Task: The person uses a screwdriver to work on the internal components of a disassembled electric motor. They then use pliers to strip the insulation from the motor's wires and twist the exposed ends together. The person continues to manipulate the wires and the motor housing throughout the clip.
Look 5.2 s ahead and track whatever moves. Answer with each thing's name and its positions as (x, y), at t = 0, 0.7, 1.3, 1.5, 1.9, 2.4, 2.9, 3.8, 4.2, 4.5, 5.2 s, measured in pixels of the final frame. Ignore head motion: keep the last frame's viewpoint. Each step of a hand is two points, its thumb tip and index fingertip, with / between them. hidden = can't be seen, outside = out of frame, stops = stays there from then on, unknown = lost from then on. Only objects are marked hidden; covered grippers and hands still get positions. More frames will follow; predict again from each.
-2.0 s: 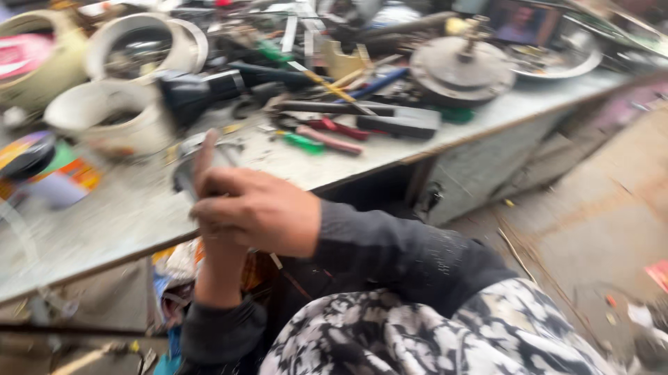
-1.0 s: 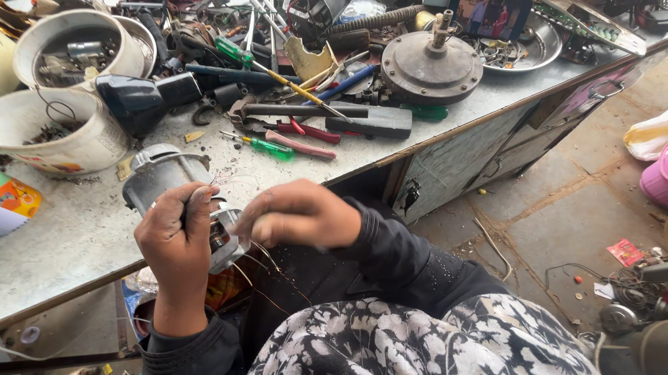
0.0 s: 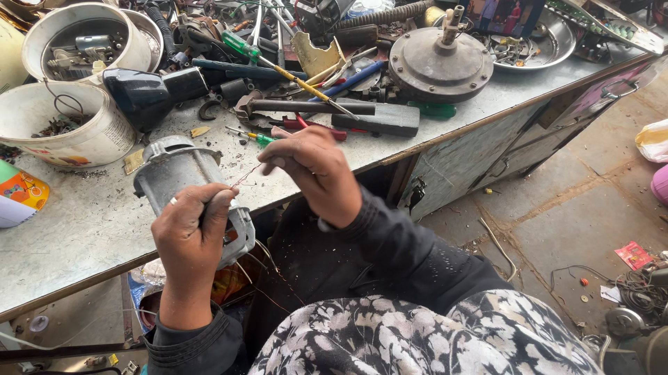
grey metal electric motor: (190, 190) (176, 195) (182, 190) (184, 191) (186, 192) (188, 189) (182, 190) (178, 193) (174, 198) (183, 187) (186, 186)
left hand: (231, 193)/(226, 191) (225, 195)/(226, 186) (209, 192)/(217, 184) (211, 193)/(218, 187) (210, 193)/(213, 186) (215, 193)/(222, 183) (192, 194)/(205, 192) (191, 194)/(194, 178) (203, 191)/(206, 182) (201, 191)/(206, 186) (207, 191)/(209, 193)
right hand: (275, 163)/(264, 155) (227, 155)/(215, 158) (240, 184)/(200, 165) (248, 195)/(210, 176) (248, 211)/(202, 177) (220, 186)/(187, 150) (218, 214)/(171, 177) (231, 211)/(191, 190) (223, 192)/(197, 181) (226, 195)/(219, 180) (232, 212)/(209, 180)

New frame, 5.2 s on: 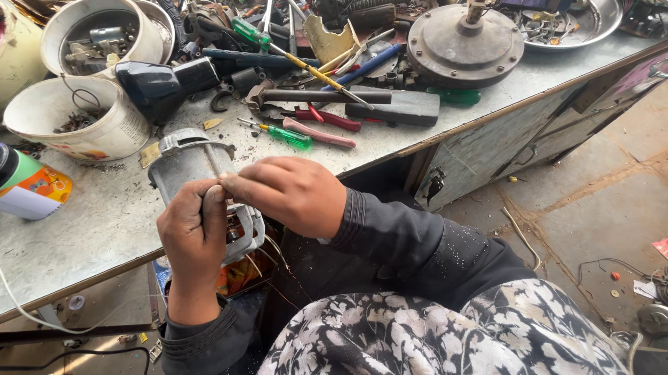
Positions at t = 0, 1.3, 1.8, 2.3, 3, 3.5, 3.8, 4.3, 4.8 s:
grey metal electric motor: (200, 179) (204, 177) (201, 174) (205, 176) (206, 174) (207, 173) (200, 187) (219, 163) (199, 161)
sleeved copper motor lead wires: (267, 256) (267, 256) (267, 256) (267, 256) (267, 256) (267, 256) (267, 256) (265, 237) (271, 210)
left hand: (221, 184)/(224, 186) (212, 189)/(227, 182) (212, 189)/(225, 187) (225, 191)/(219, 181) (230, 190)/(221, 186) (227, 186)/(204, 171) (175, 184)/(152, 168) (178, 141)/(118, 118) (141, 146)/(114, 130)
right hand: (245, 207)/(222, 174) (239, 196)/(227, 176) (250, 200)/(212, 179) (238, 198)/(228, 178) (237, 189)/(226, 171) (235, 186)/(226, 165) (272, 205)/(270, 170) (270, 234)/(251, 233) (287, 223)/(272, 236)

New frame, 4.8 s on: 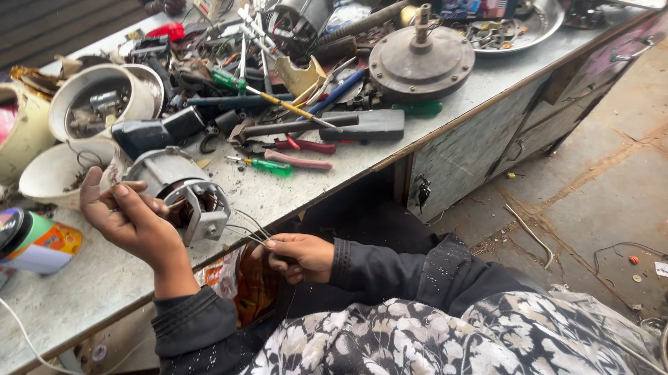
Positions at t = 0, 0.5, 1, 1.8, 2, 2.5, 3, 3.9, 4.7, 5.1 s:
grey metal electric motor: (179, 194) (167, 184) stops
left hand: (122, 188)/(96, 177) (215, 262)/(206, 261) (243, 239)/(261, 224) (256, 239)/(265, 234) (256, 243)/(268, 239) (286, 254)/(289, 251) (279, 259)/(280, 244) (264, 245)/(279, 242) (280, 251)/(291, 250) (268, 246)/(271, 235)
right hand: (270, 242)/(257, 256) (278, 233)/(266, 244) (284, 241)/(277, 254) (277, 225)/(273, 222) (262, 221)/(260, 227) (258, 236)/(253, 246) (279, 233)/(281, 250) (285, 247)/(288, 262) (275, 238)/(271, 247) (280, 240)/(272, 229)

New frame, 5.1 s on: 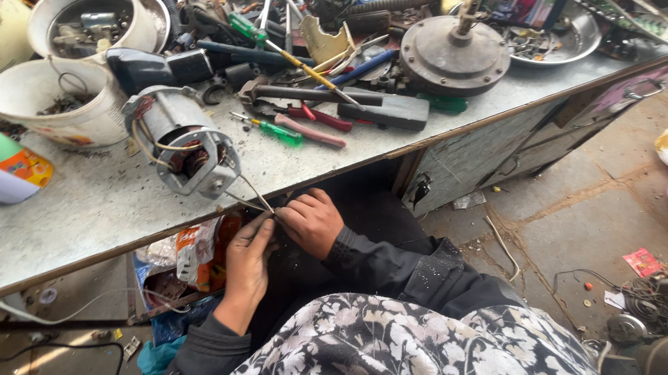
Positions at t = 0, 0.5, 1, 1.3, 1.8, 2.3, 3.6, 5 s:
left hand: (267, 227)/(270, 216) (261, 224)/(266, 217) (264, 224)/(269, 220) (274, 227)/(277, 223) stops
right hand: (283, 222)/(277, 210) (280, 228)/(274, 219) (281, 232)/(284, 230) (284, 228)/(281, 228) (306, 229)/(299, 227) (301, 212)/(298, 214) (292, 256)/(292, 257) (307, 224)/(306, 219)

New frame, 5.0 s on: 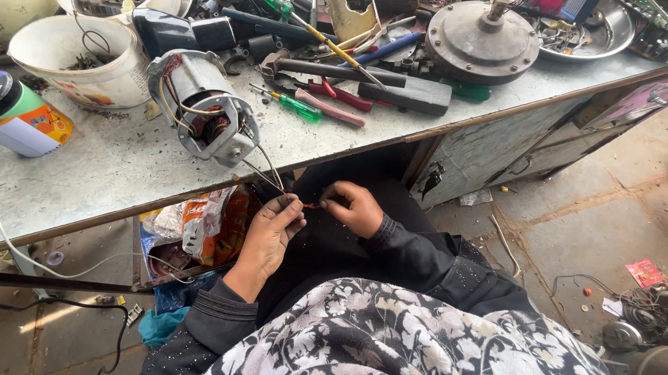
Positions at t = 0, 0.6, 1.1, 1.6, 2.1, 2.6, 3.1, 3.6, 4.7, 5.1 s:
right hand: (326, 205)/(325, 199) (317, 216)/(308, 216) (314, 215)/(310, 206) (305, 191)/(296, 183) (300, 195)/(283, 173) (313, 190)/(298, 174) (303, 194)/(299, 179) (293, 201)/(292, 189) (295, 205)/(291, 196) (299, 200)/(296, 192)

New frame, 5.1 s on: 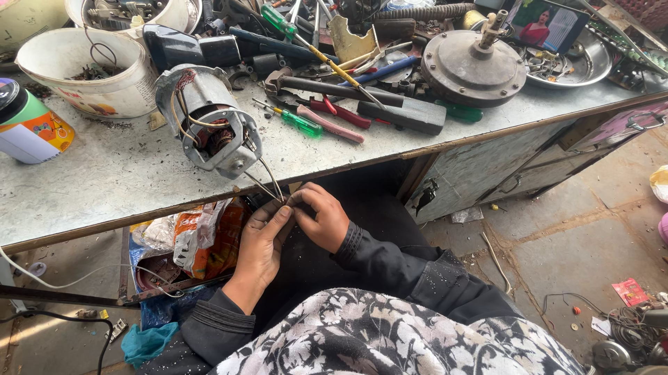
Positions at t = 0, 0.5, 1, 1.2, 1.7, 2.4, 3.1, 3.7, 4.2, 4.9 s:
left hand: (285, 211)/(286, 203) (278, 205)/(280, 204) (279, 208)/(282, 204) (277, 207)/(281, 204) (278, 208)/(281, 205) (279, 209)/(282, 204) (281, 208)/(283, 209) (278, 210)/(291, 208) (287, 212)/(290, 206) (272, 206)/(282, 207)

